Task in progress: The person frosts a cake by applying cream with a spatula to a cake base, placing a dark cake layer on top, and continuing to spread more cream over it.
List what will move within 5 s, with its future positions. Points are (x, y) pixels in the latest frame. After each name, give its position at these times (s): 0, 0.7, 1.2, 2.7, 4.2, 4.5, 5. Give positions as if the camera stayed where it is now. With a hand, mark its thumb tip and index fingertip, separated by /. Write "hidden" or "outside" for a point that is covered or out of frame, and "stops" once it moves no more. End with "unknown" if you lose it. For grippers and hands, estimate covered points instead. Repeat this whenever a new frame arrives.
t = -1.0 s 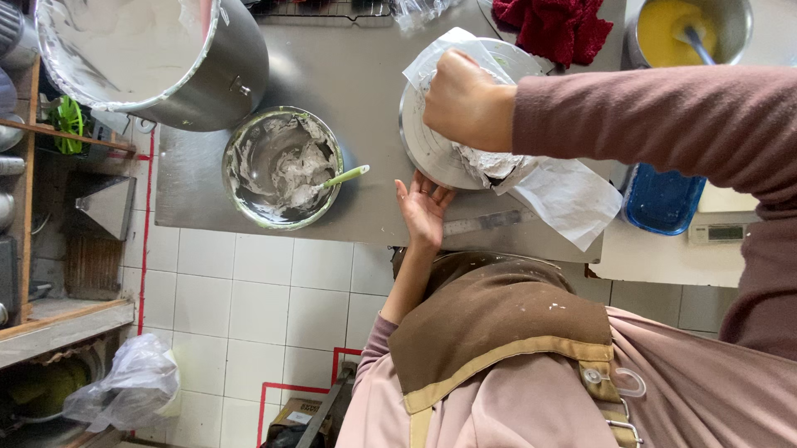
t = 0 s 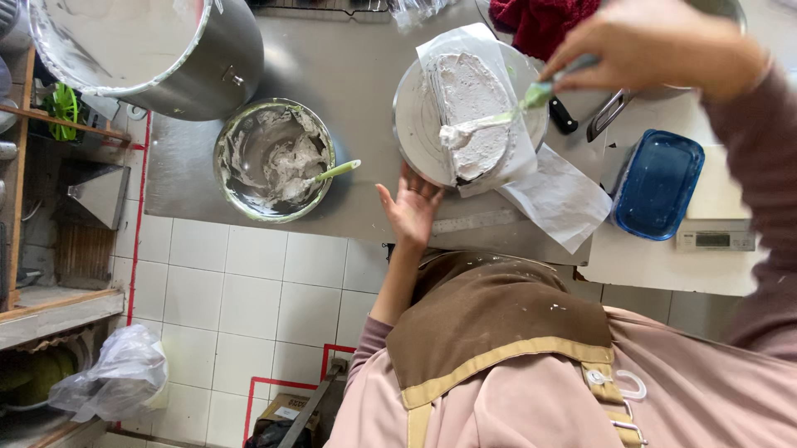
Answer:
green-handled icing spatula: (528, 100) (516, 158) (512, 157) hidden hidden (491, 133) (475, 142)
left hand: (375, 186)/(406, 158) (390, 189)/(428, 167) (391, 193)/(426, 167) (382, 187)/(415, 158) (374, 186)/(405, 158) stops
right hand: (552, 101)/(540, 84) (541, 168)/(536, 156) (534, 165)/(531, 150) (455, 167)/(457, 160) (518, 150)/(521, 143) (521, 131)/(507, 117) (494, 147)/(486, 134)

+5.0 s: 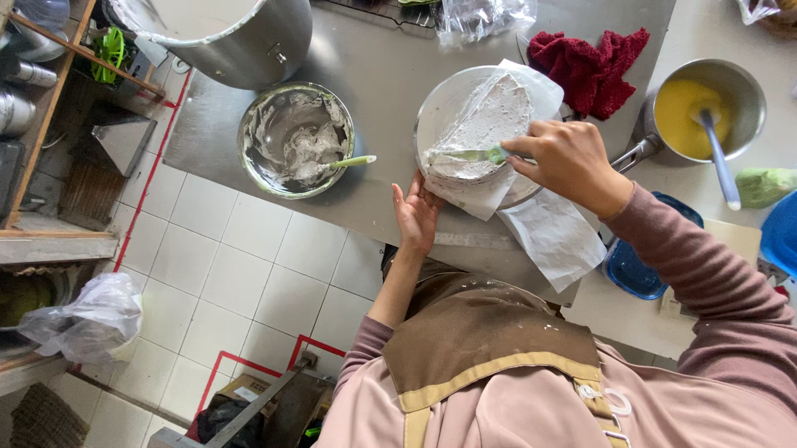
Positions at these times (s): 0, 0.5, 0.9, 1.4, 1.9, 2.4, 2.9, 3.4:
green-handled icing spatula: (493, 156) (502, 177) (517, 164) (546, 122) (536, 136) (556, 146) (432, 149) (342, 103)
left hand: (392, 185)/(424, 166) (395, 189)/(427, 171) (396, 189)/(428, 172) (397, 187)/(427, 171) (395, 184)/(429, 168) (391, 181)/(424, 168) (378, 196)/(395, 184) (279, 216)/(283, 212)
right hand: (509, 164)/(505, 151) (523, 186)/(524, 171) (533, 171)/(536, 159) (561, 124)/(567, 113) (553, 144)/(557, 130) (572, 157)/(577, 142) (465, 153)/(463, 139) (353, 101)/(363, 99)

